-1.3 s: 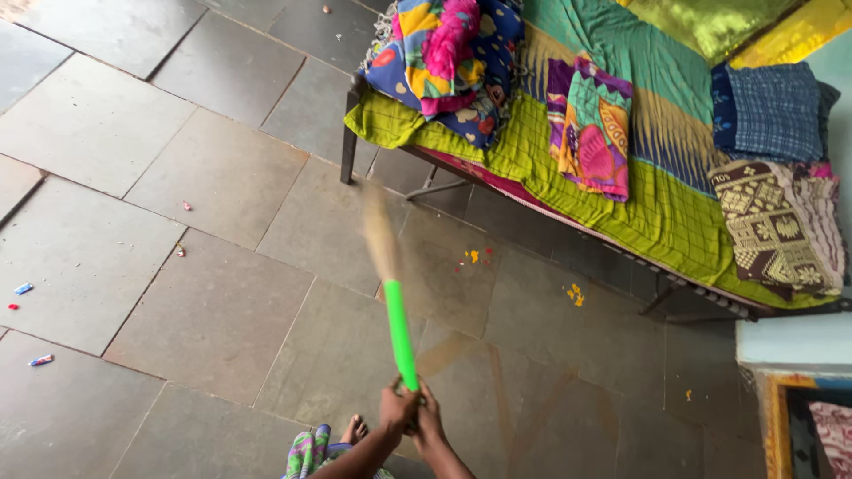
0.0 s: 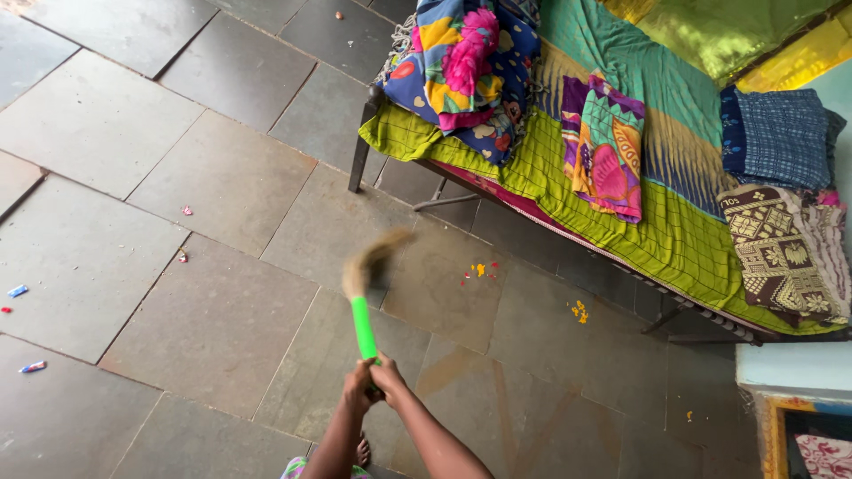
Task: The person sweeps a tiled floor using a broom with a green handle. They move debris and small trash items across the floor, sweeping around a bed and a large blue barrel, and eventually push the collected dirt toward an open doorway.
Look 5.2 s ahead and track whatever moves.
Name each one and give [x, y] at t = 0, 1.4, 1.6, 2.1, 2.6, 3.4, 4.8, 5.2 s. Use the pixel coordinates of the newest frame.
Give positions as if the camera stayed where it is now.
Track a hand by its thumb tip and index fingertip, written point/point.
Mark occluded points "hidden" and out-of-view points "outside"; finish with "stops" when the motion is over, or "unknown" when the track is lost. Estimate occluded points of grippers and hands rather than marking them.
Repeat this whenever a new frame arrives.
grass broom with green handle: [358, 301] [185, 313] [248, 350] [106, 336] [266, 366] [205, 332] outside outside
left hand: [375, 346]/[384, 360] [214, 460]/[205, 447] [238, 477]/[243, 477] [150, 434]/[157, 433] [220, 457]/[227, 451] [196, 474]/[198, 456] outside outside
right hand: [361, 357]/[362, 343] [201, 471]/[205, 445] outside/[223, 468] [130, 453]/[136, 427] [197, 454]/[212, 436] outside/[182, 468] outside outside

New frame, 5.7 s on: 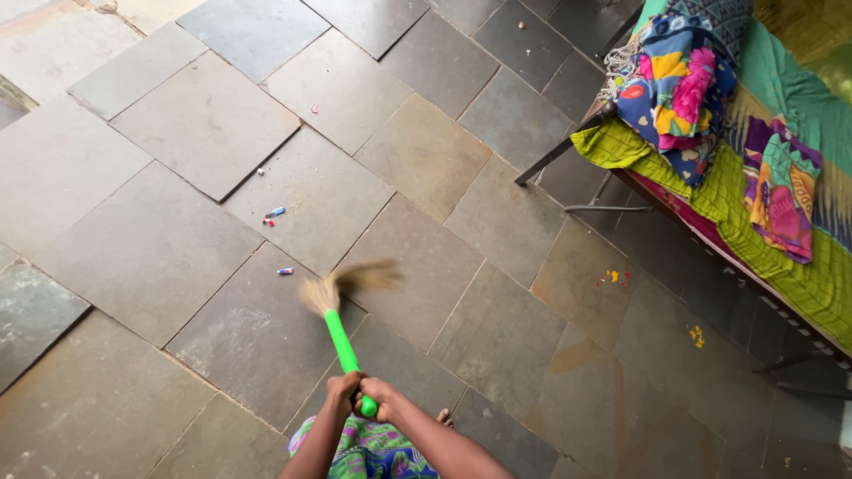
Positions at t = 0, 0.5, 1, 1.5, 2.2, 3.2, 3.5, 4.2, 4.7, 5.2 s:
grass broom with green handle: [332, 315] [284, 348] [325, 294] [336, 370] [350, 334] [475, 429] [588, 428] outside [628, 398] outside
left hand: [371, 365]/[367, 376] [385, 396]/[379, 399] [377, 341]/[379, 348] [414, 384]/[420, 396] [432, 397]/[434, 412] [537, 472]/outside outside outside outside/[616, 475] outside
right hand: [340, 379]/[342, 381] [379, 423]/[373, 421] [364, 365]/[366, 352] [408, 400]/[404, 398] [436, 431]/[424, 409] [531, 476]/outside outside outside outside outside

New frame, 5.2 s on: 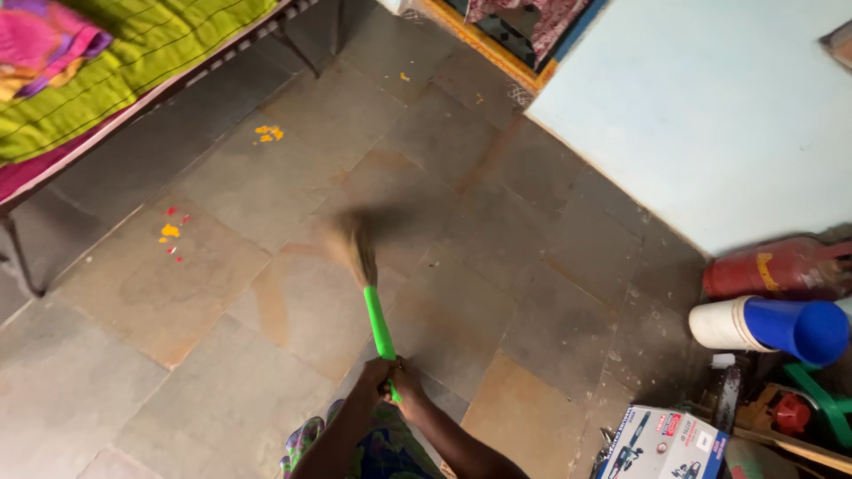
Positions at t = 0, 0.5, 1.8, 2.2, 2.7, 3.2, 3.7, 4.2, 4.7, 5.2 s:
grass broom with green handle: [371, 293] [478, 311] [484, 180] [546, 151] [542, 166] [587, 128] [570, 136] [572, 85] [532, 69] [546, 30]
left hand: [404, 356]/[402, 365] [463, 356]/[454, 353] [492, 217]/[479, 217] [537, 204]/[531, 205] [548, 180]/[544, 187] [588, 177]/[577, 179] [586, 145]/[581, 149] [584, 126]/[576, 131] [548, 74]/[548, 81] [558, 66]/[554, 70]
right hand: [390, 362]/[383, 359] [422, 346]/[419, 348] [475, 215]/[469, 211] [517, 210]/[517, 214] [524, 183]/[518, 187] [577, 182]/[577, 179] [554, 154]/[548, 157] [569, 132]/[566, 130] [528, 94]/[522, 98] [543, 77]/[544, 80]

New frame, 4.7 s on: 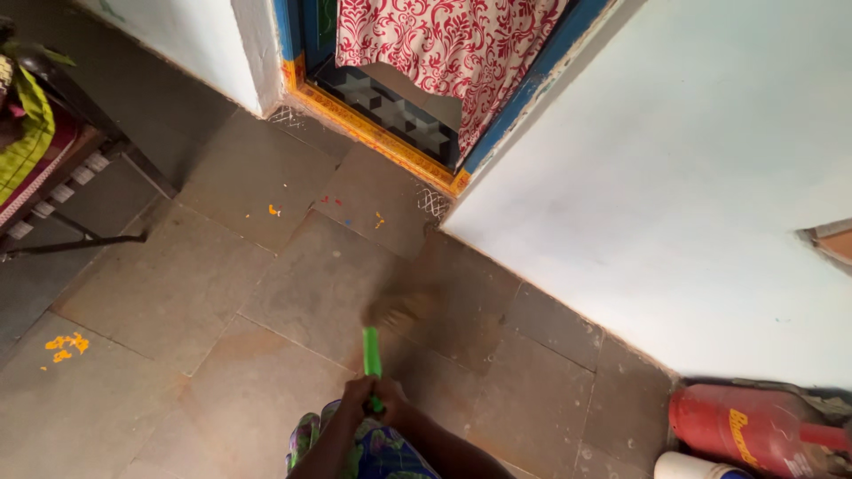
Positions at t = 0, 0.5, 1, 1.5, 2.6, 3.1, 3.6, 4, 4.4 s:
grass broom with green handle: [370, 333] [396, 248] [363, 240] [433, 215] [361, 187] [346, 146] [267, 133] [290, 180] [291, 103]
left hand: [385, 363]/[389, 369] [410, 325]/[409, 319] [402, 266]/[402, 272] [449, 261]/[446, 265] [389, 189]/[395, 199] [381, 199]/[376, 208] [330, 168]/[327, 177] [368, 141]/[369, 152] [330, 90]/[338, 93]
right hand: [365, 377]/[363, 370] [392, 336]/[400, 323] [394, 278]/[383, 275] [433, 268]/[426, 266] [380, 219]/[374, 226] [360, 209]/[359, 216] [319, 187]/[318, 194] [365, 156]/[374, 162] [328, 110]/[333, 114]

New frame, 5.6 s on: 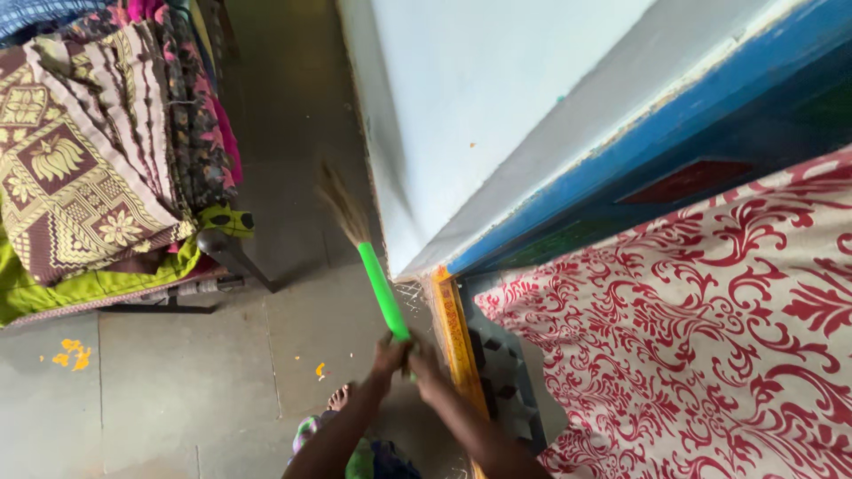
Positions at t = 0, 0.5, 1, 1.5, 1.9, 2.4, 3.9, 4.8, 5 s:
grass broom with green handle: [366, 250] [342, 329] [335, 200] [365, 231] [337, 164] [311, 183] [303, 155] [338, 138] [345, 89]
left hand: [411, 337]/[411, 333] [360, 341]/[364, 348] [377, 288]/[381, 293] [408, 235]/[415, 243] [398, 226]/[398, 237] [368, 179]/[375, 192] [355, 155]/[363, 169] [391, 161]/[389, 156] [370, 124]/[379, 136]
right hand: [403, 345]/[397, 334] [352, 344]/[347, 349] [370, 303]/[371, 314] [399, 249]/[395, 257] [395, 239]/[391, 230] [354, 202]/[356, 209] [344, 176]/[346, 181] [372, 161]/[376, 156] [361, 148]/[371, 135]

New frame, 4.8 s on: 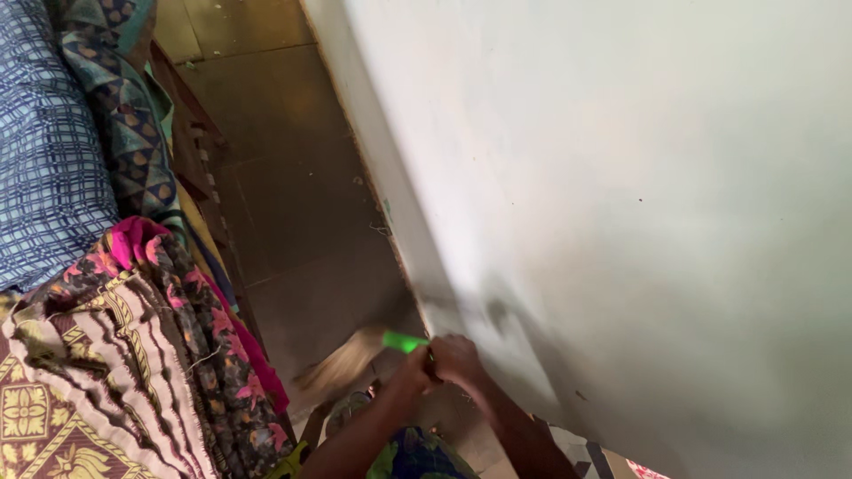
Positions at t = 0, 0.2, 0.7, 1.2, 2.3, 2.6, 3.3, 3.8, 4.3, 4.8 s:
grass broom with green handle: [387, 339] [381, 268] [411, 316] [345, 273] [327, 165] [314, 224] [305, 126] [288, 174] [283, 69] [251, 91]
left hand: [458, 362]/[450, 342] [419, 308]/[432, 316] [418, 424]/[422, 425] [357, 313]/[355, 316] [364, 241]/[355, 237] [391, 264]/[386, 273] [360, 193]/[343, 199] [333, 167]/[334, 172] [310, 148]/[306, 151] [275, 126]/[273, 130]
right hand: [434, 366]/[437, 355] [417, 345]/[424, 322] [399, 414]/[392, 422] [347, 325]/[343, 331] [352, 243]/[354, 254] [374, 279]/[372, 290] [348, 218]/[348, 222] [327, 178]/[326, 180] [296, 157]/[293, 161] [256, 134]/[243, 137]

